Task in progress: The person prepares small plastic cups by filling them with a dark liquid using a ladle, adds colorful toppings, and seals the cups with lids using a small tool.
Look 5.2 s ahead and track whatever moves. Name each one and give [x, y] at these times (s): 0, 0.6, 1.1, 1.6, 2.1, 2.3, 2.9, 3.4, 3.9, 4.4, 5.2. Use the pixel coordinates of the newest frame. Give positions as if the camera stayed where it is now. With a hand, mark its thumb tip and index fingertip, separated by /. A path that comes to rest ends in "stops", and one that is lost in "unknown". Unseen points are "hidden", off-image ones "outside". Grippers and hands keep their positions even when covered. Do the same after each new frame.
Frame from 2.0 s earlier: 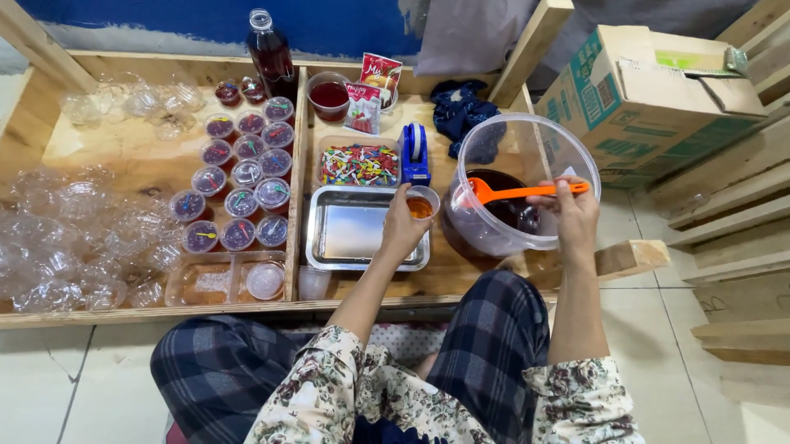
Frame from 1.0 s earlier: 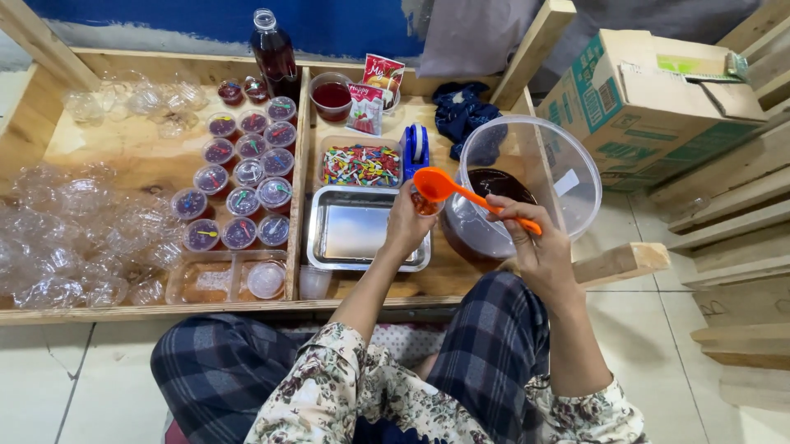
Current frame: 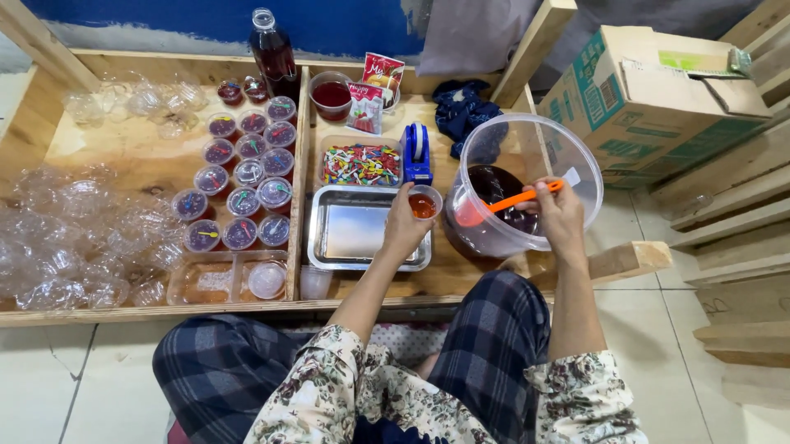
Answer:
orange plastic ladle: [504, 203] [524, 177] [476, 191] [516, 192] [531, 188] [544, 172] [479, 181] [512, 191] [519, 195] [534, 175] [420, 204]
small clear plastic cup: [423, 203] [428, 201] [428, 202] [427, 204] [426, 204] [431, 202] [431, 193] [430, 197] [426, 199] [427, 198] [400, 198]
left hand: [435, 223]/[411, 183] [441, 221]/[418, 182] [440, 221]/[417, 180] [437, 223]/[414, 184] [436, 223]/[414, 184] [442, 220]/[420, 181] [445, 212]/[420, 170] [441, 217]/[418, 176] [436, 217]/[414, 179] [438, 216]/[415, 177] [413, 214]/[389, 180]
right hand: [546, 183]/[539, 181] [599, 175]/[592, 168] [519, 209]/[512, 205] [540, 179]/[538, 178] [588, 175]/[577, 172] [621, 168]/[607, 165] [520, 202]/[514, 200] [540, 177]/[537, 176] [567, 178]/[560, 179] [613, 168]/[602, 166] [445, 239]/[440, 229]

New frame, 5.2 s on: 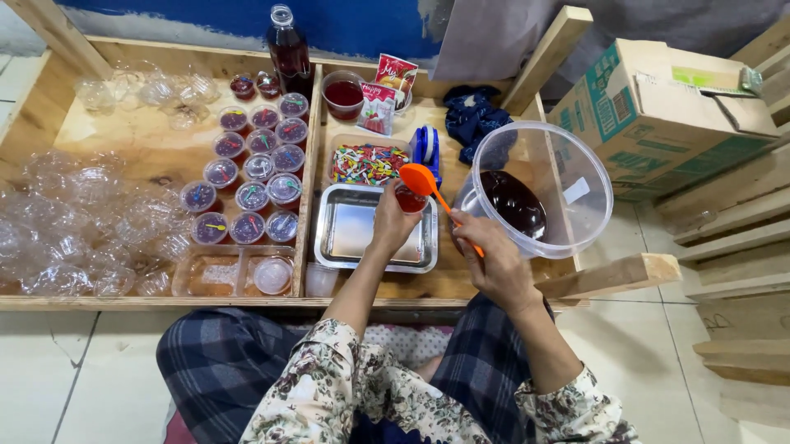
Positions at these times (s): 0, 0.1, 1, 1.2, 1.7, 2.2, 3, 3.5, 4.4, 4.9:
orange plastic ladle: [438, 201] [439, 195] [410, 236] stops
small clear plastic cup: [410, 197] [408, 198] [379, 217] stops
stack of empty plastic cups: [321, 280] [321, 280] [321, 280] [321, 280] [321, 280] [321, 280] [321, 280] [315, 267] [322, 242] [320, 241]
left hand: [421, 214]/[399, 179] [420, 215]/[395, 178] [388, 232]/[367, 201] [384, 234]/[365, 204] [385, 236]/[365, 206] [381, 234]/[364, 205] [311, 241]/[317, 224] [294, 256]/[291, 242] [275, 260]/[266, 242] [286, 260]/[267, 256]
right hand: [457, 238]/[452, 228] [460, 238]/[453, 228] [417, 288]/[407, 268] [421, 290]/[408, 276] [404, 238]/[394, 219] [380, 231]/[386, 209] [342, 254]/[340, 241] [325, 258]/[324, 254] [333, 223]/[334, 228] [334, 229]/[335, 228]

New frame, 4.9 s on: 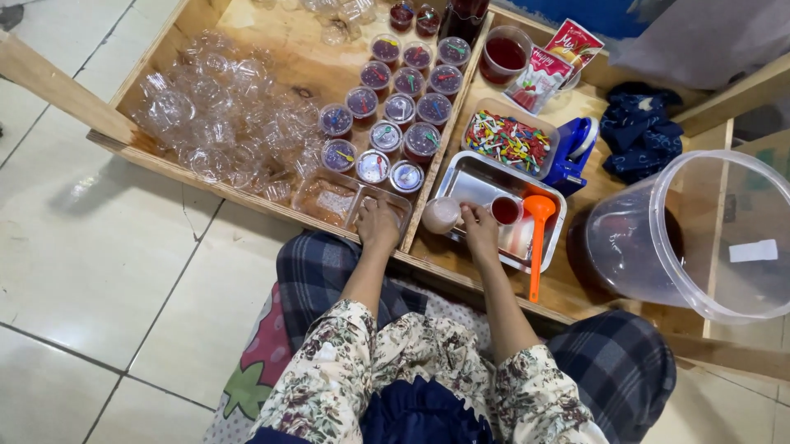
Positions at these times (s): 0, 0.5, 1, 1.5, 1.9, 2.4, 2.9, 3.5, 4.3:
stack of clear round lids: hidden [382, 203] [486, 217] [490, 228] [484, 235] [484, 238] [481, 245] [484, 265] [484, 265]
single clear round lid: hidden hidden hidden hidden hidden hidden [482, 237] [494, 234] [512, 205]
left hand: [397, 218]/[380, 207] [384, 209]/[377, 186] [479, 226]/[479, 198] [488, 238]/[484, 210] [485, 242]/[487, 216] [476, 243]/[486, 221] [473, 245]/[486, 224] [478, 239]/[490, 223] [503, 207]/[489, 192]
right hand: [464, 208]/[462, 206] [470, 221]/[466, 217] [509, 221]/[500, 215] [499, 227]/[503, 222] [490, 231]/[487, 234] [494, 231]/[491, 232] [490, 231]/[492, 228] [516, 229]/[511, 228] [514, 223]/[519, 221]

